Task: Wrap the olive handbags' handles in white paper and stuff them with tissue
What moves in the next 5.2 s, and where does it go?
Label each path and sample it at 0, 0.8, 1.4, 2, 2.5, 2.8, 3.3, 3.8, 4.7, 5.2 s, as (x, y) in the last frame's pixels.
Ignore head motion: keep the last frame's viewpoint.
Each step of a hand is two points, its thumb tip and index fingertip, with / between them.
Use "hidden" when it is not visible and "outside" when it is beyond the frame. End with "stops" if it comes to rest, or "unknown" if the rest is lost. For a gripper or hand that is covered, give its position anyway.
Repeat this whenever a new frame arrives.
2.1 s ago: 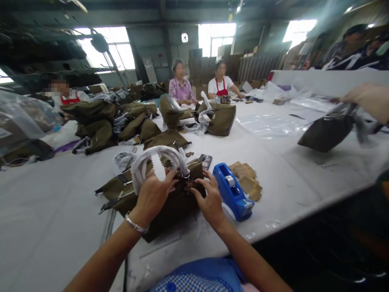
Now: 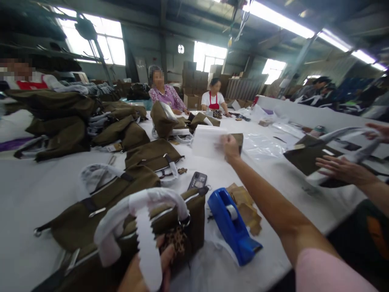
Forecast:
white wrapping paper sheet: (210, 142) outside outside outside outside outside outside (195, 288) outside outside
leopard-print charm with dark tassel: hidden (191, 263) (196, 265) (194, 264) (199, 271) (198, 262) (195, 263) hidden hidden hidden
right hand: (221, 137)/(221, 138) outside/(208, 285) (215, 276)/(202, 263) (204, 267)/(197, 249) (203, 264)/(195, 241) (205, 266)/(199, 247) (206, 269)/(198, 251) (200, 266)/(197, 264) (193, 276)/(192, 273) (197, 263)/(199, 276)

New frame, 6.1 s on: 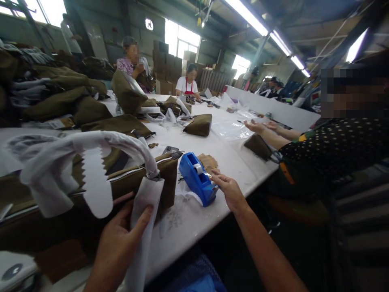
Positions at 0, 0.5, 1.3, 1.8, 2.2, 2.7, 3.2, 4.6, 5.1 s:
white wrapping paper sheet: (143, 231) (142, 228) (141, 210) (139, 232) (140, 237) (141, 233) (149, 227) (144, 225) (143, 224)
left hand: (153, 205)/(146, 199) (155, 203)/(146, 199) (144, 205)/(143, 194) (152, 208)/(148, 197) (153, 210)/(151, 201) (153, 207)/(152, 199) (159, 206)/(154, 207) (148, 234)/(146, 230) (147, 232)/(144, 228)
right hand: (212, 175)/(209, 178) (219, 192)/(217, 196) (150, 188)/(151, 194) (153, 186)/(159, 187) (161, 186)/(170, 195) (161, 194)/(155, 196) (151, 243)/(149, 242) (221, 181)/(219, 182) (219, 199)/(217, 201)

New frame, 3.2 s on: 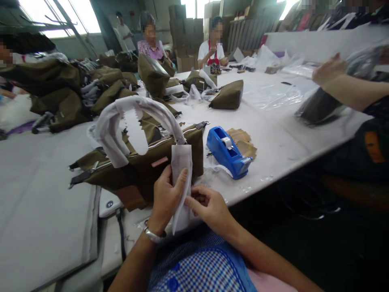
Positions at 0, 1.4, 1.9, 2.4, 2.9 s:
left hand: (188, 170)/(184, 172) (181, 191)/(180, 190) (180, 190)/(179, 189) (180, 192)/(180, 187) (180, 194)/(179, 186)
right hand: (183, 198)/(183, 198) (253, 150)/(250, 152) (249, 170)/(248, 172) (180, 189)/(183, 197) (185, 184)/(195, 194)

